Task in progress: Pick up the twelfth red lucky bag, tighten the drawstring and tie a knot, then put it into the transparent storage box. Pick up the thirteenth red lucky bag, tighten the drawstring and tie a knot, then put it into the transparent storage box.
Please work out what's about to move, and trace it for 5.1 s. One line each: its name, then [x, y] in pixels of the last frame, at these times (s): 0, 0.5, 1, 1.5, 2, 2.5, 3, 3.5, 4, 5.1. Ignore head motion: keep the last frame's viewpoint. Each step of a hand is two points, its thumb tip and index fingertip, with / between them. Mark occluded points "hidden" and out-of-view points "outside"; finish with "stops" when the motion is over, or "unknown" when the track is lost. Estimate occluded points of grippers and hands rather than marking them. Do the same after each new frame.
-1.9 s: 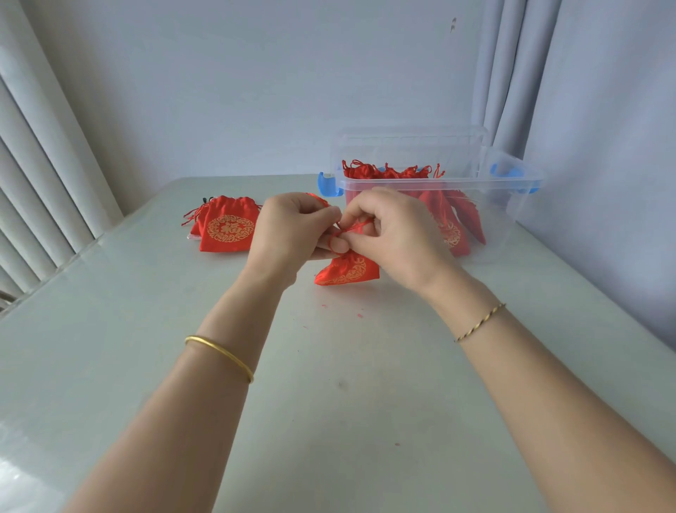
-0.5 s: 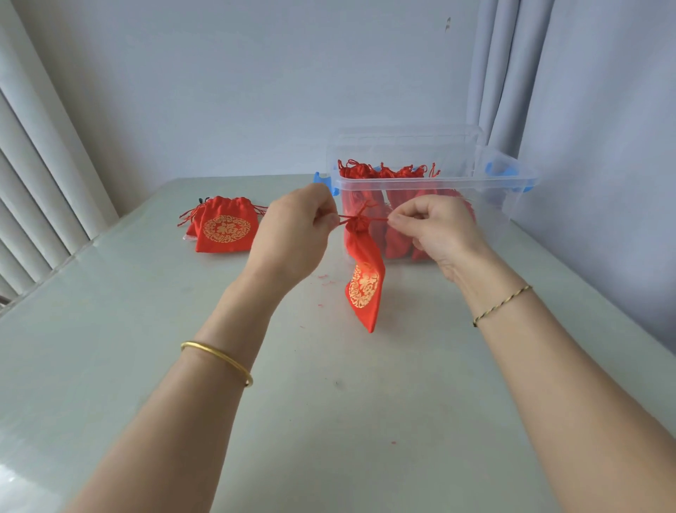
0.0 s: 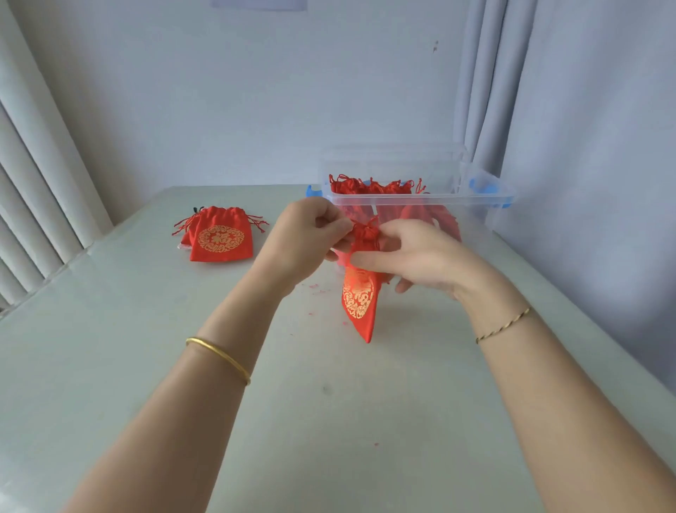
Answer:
red drawstring lucky bag: [361, 283] [442, 135] [446, 203] hidden hidden hidden hidden hidden hidden hidden
red drawstring lucky bag: [222, 236] [222, 236] [222, 236] [222, 236] [226, 240] [293, 325] [311, 315] [323, 296] [348, 309] [344, 262]
left hand: [342, 221]/[346, 230] [370, 151]/[375, 142] [364, 155]/[371, 146] [260, 177]/[267, 163] [241, 263]/[235, 253] [282, 275]/[272, 263] [318, 260]/[313, 255] [322, 240]/[317, 237] [311, 266]/[315, 257] [263, 214]/[250, 227]
right hand: [352, 257]/[361, 258] [474, 102]/[469, 109] [439, 175]/[440, 180] [362, 154]/[342, 157] [304, 244]/[289, 249] [341, 280]/[325, 282] [373, 259]/[349, 263] [363, 275]/[364, 277] [383, 239]/[384, 239] [424, 223]/[431, 233]

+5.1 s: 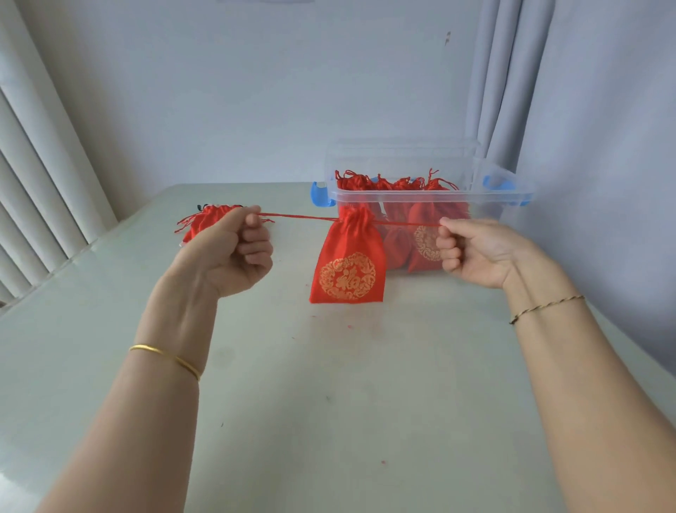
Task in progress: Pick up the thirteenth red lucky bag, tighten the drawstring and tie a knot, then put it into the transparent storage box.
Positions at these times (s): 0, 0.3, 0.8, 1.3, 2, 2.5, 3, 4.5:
red drawstring lucky bag: [350, 262] [342, 249] [346, 284] [352, 290] [369, 288] [339, 294] [393, 265] [335, 274]
left hand: [265, 211]/[250, 224] [248, 184]/[243, 200] [368, 213]/[373, 216] [357, 198]/[358, 211] [360, 214]/[372, 196] [346, 200]/[363, 163] [351, 206]/[366, 195] [278, 170]/[277, 228]
right hand: [435, 222]/[444, 232] [440, 203]/[445, 215] [379, 155]/[372, 180] [368, 188]/[355, 214] [365, 206]/[353, 210] [353, 210]/[347, 223] [370, 183]/[379, 209] [432, 221]/[428, 206]

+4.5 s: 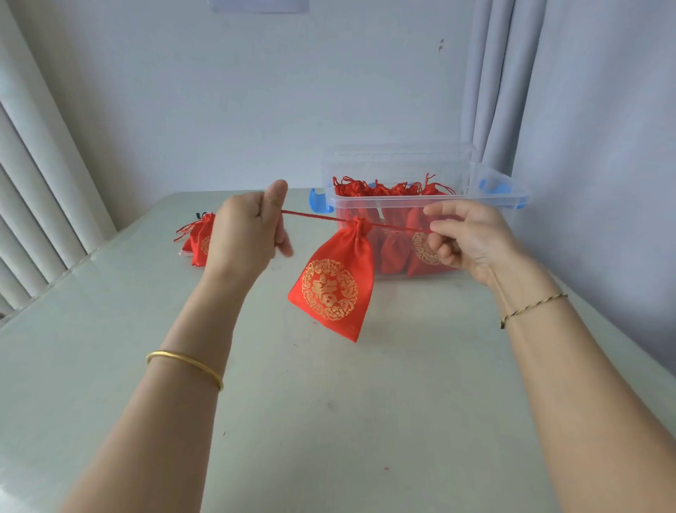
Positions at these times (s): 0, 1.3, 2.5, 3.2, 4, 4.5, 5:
red drawstring lucky bag: [335, 280] [345, 291] [353, 292] [351, 287] [396, 241] [469, 160] [457, 203]
left hand: [276, 178]/[276, 236] [346, 225]/[353, 239] [346, 214]/[347, 210] [323, 217]/[318, 221] [366, 186]/[370, 180] [368, 165]/[376, 156] [270, 171]/[276, 158]
right hand: [429, 226]/[425, 211] [366, 233]/[350, 220] [349, 227]/[361, 235] [377, 229]/[382, 227] [403, 198]/[412, 213] [459, 132]/[458, 134] [465, 152]/[461, 159]

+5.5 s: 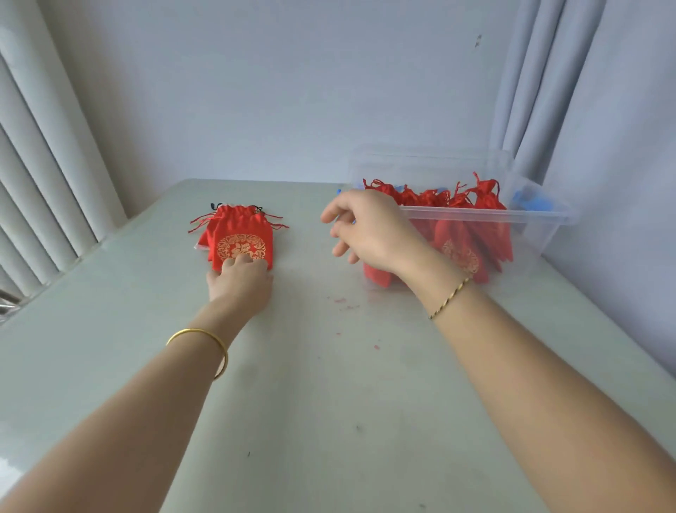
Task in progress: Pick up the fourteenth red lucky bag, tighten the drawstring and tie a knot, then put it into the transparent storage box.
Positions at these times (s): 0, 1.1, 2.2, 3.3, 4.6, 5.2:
red drawstring lucky bag: [242, 241] [364, 325] [395, 311] [394, 315] [384, 333] [418, 307]
left hand: [264, 269]/[264, 270] [360, 271]/[359, 257] [315, 254]/[321, 259] [403, 242]/[398, 247] [388, 238]/[419, 218] [388, 228]/[402, 222]
right hand: [348, 218]/[323, 220] [413, 240]/[399, 281] [445, 247]/[447, 263] [419, 196]/[415, 222] [391, 244]/[387, 255] [414, 220]/[428, 245]

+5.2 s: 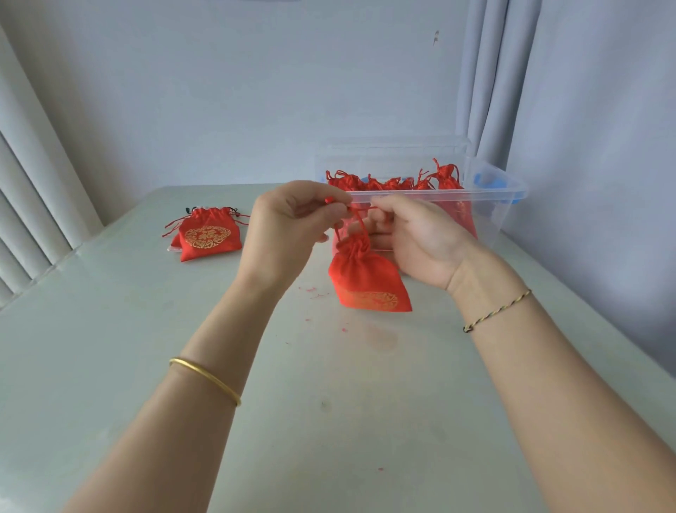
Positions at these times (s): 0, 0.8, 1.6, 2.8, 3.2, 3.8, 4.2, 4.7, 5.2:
red drawstring lucky bag: [368, 279] [334, 307] [347, 295] [340, 263] [344, 296] [344, 277] [341, 272] [358, 286] [368, 268]
left hand: [338, 208]/[350, 201] [303, 199]/[321, 207] [302, 188]/[321, 193] [283, 173]/[295, 202] [359, 243]/[353, 254] [331, 222]/[340, 230] [324, 223]/[327, 220] [348, 224]/[350, 217] [310, 211]/[312, 217]
right hand: [366, 201]/[377, 221] [365, 216]/[365, 244] [330, 257]/[329, 268] [399, 205]/[399, 222] [358, 187]/[348, 211] [335, 243]/[344, 231] [336, 240]/[334, 242] [350, 228]/[356, 236] [370, 226]/[375, 225]

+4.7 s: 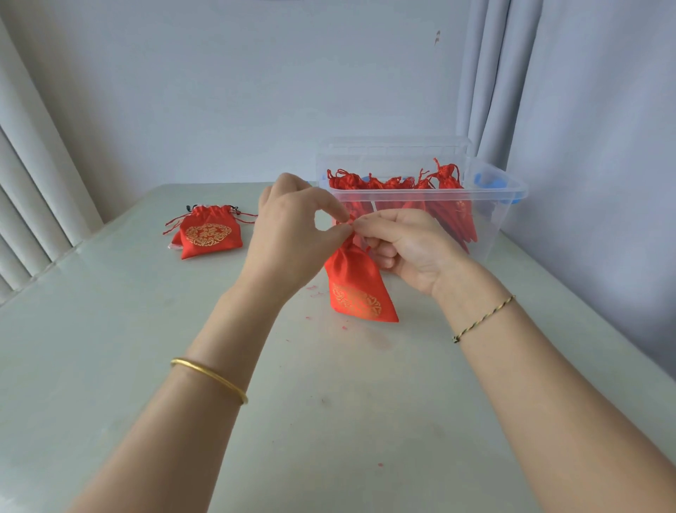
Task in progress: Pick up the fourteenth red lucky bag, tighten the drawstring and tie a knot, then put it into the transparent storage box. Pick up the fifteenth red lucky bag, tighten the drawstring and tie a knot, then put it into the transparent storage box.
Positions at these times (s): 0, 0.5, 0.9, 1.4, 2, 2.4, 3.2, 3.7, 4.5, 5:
red drawstring lucky bag: [358, 283] [369, 266] [340, 264] [450, 152] [483, 129] [463, 175] [451, 233] stops
red drawstring lucky bag: [209, 233] [209, 233] [209, 233] [209, 233] [209, 233] [209, 233] [209, 228] [219, 237] [325, 341] [330, 330]
left hand: [349, 222]/[351, 215] [311, 209]/[314, 215] [319, 213]/[320, 219] [370, 148]/[378, 142] [372, 156]/[380, 150] [373, 160]/[382, 156] [226, 259]/[224, 250] [241, 262]/[235, 245] [314, 301]/[306, 290] [327, 275]/[324, 266]
right hand: [351, 226]/[357, 234] [370, 225]/[375, 223] [359, 215]/[365, 222] [456, 127]/[455, 136] [530, 96]/[520, 102] [473, 139]/[474, 154] [302, 231]/[281, 240] [313, 256]/[296, 264] [372, 271]/[345, 265] [379, 272]/[359, 280]

